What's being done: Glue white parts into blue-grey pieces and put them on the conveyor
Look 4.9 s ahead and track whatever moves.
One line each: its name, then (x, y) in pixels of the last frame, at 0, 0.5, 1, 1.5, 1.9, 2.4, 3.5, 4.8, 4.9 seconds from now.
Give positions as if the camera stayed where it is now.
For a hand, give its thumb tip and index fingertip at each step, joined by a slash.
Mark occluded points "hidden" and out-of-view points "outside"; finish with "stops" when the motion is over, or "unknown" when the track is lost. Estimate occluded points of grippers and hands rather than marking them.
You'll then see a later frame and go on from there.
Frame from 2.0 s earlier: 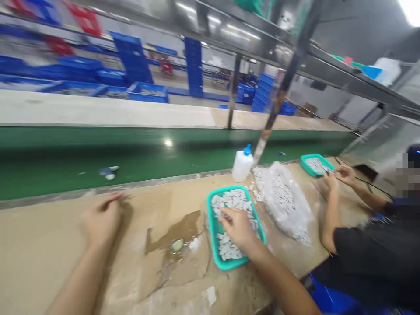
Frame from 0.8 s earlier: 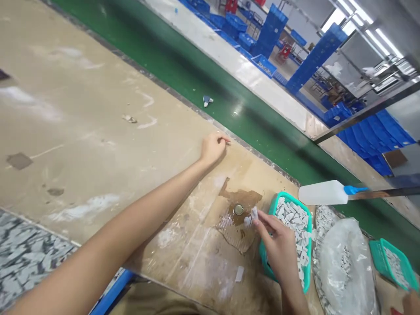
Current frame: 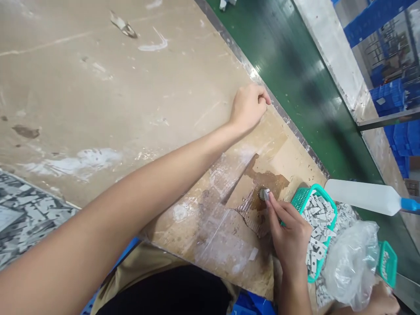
blue-grey plastic piece: hidden (352, 171) (352, 171) (352, 171) (352, 171) (352, 171) (352, 171) (306, 157) (296, 161)
small white plastic part: (267, 193) (266, 193) (266, 193) (273, 193) (276, 197) (274, 194) (280, 196) (273, 196) (274, 197)
left hand: (258, 101)/(269, 108) (262, 99)/(270, 108) (263, 100)/(269, 108) (263, 99)/(270, 107) (281, 125)/(285, 127) (228, 202)/(251, 219) (297, 153)/(298, 152) (292, 152)/(285, 150) (282, 137)/(285, 154)
right hand: (270, 205)/(267, 195) (270, 206)/(266, 195) (270, 207)/(265, 195) (276, 206)/(273, 194) (281, 207)/(275, 195) (279, 207)/(272, 194) (286, 209)/(278, 196) (277, 205)/(268, 195) (278, 206)/(269, 195)

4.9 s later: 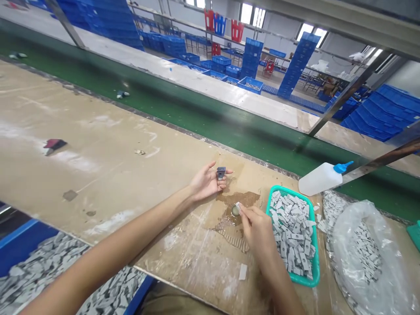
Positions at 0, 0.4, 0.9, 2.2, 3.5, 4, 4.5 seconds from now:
blue-grey plastic piece: (221, 173) (222, 179) (232, 185) (239, 205) (220, 179) (226, 152) (231, 131)
small white plastic part: (238, 207) (238, 206) (249, 197) (239, 201) hidden hidden hidden
left hand: (222, 165)/(231, 173) (222, 170)/(227, 177) (233, 192)/(232, 183) (241, 210)/(239, 202) (226, 180)/(233, 175) unknown
right hand: (242, 212)/(235, 207) (243, 211)/(236, 204) (255, 207)/(249, 195) (249, 212)/(233, 202) (274, 214)/(271, 211) (280, 208)/(276, 206) (282, 203)/(277, 200)

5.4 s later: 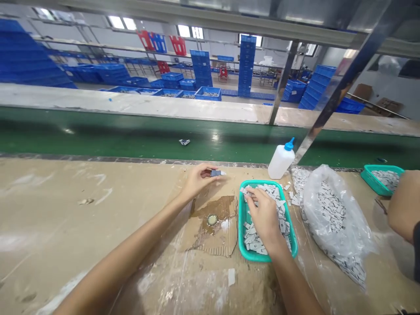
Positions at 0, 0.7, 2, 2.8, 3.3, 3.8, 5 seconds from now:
blue-grey plastic piece: (216, 173) (184, 195) (189, 193) (192, 195) (200, 206) (202, 214) (201, 213)
small white plastic part: (245, 190) (215, 212) (211, 216) (209, 219) (211, 207) (206, 211) (208, 211)
left hand: (221, 177)/(218, 169) (192, 197)/(196, 185) (195, 197)/(199, 184) (194, 197)/(198, 196) (205, 216)/(206, 208) (206, 222)/(208, 213) (211, 219)/(213, 219)
right hand: (249, 196)/(243, 191) (218, 215)/(215, 213) (214, 220)/(212, 214) (213, 222)/(210, 222) (217, 214)/(212, 207) (217, 216)/(207, 211) (217, 217)/(201, 215)

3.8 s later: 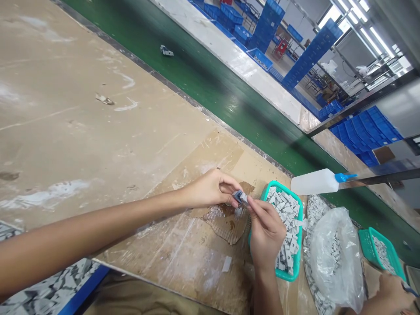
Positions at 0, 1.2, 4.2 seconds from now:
blue-grey plastic piece: (239, 197) (229, 194) (215, 152)
left hand: (240, 208)/(244, 200) (243, 207)/(241, 205) (245, 172)/(237, 166)
right hand: (252, 208)/(248, 198) (249, 207)/(235, 197) (276, 211)/(282, 193)

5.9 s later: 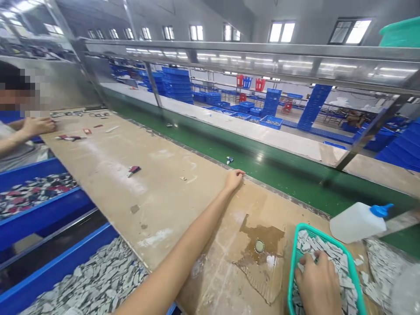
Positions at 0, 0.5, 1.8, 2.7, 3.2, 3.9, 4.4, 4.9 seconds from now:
small white plastic part: hidden hidden (266, 243) (259, 239) (259, 239) (258, 239) (259, 236) (261, 237)
left hand: (245, 172)/(244, 173) (240, 175)/(246, 174) (240, 175)/(245, 174) (239, 175)/(246, 173) (239, 175)/(246, 173) (239, 174)/(246, 173) (242, 175)/(247, 170) (273, 175)/(268, 172)
right hand: (303, 266)/(302, 262) (301, 255)/(300, 257) (262, 247)/(258, 239) (263, 248)/(258, 239) (263, 248)/(259, 240) (263, 250)/(258, 242) (264, 246)/(259, 238) (265, 242)/(259, 244)

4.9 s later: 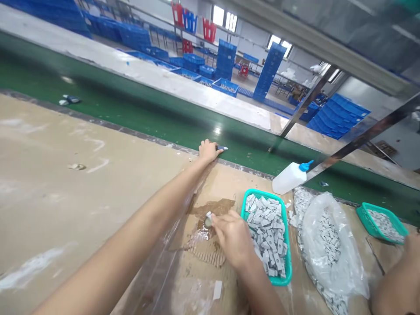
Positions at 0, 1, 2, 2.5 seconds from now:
blue-grey plastic piece: (221, 149) (193, 202) (203, 221) (202, 219)
small white plastic part: (209, 216) (218, 211) (209, 217) (209, 215)
left hand: (224, 148)/(219, 146) (203, 204)/(203, 193) (209, 231)/(206, 212) (211, 229)/(205, 211)
right hand: (212, 221)/(207, 223) (223, 216)/(216, 210) (223, 220)/(208, 217) (225, 221)/(203, 218)

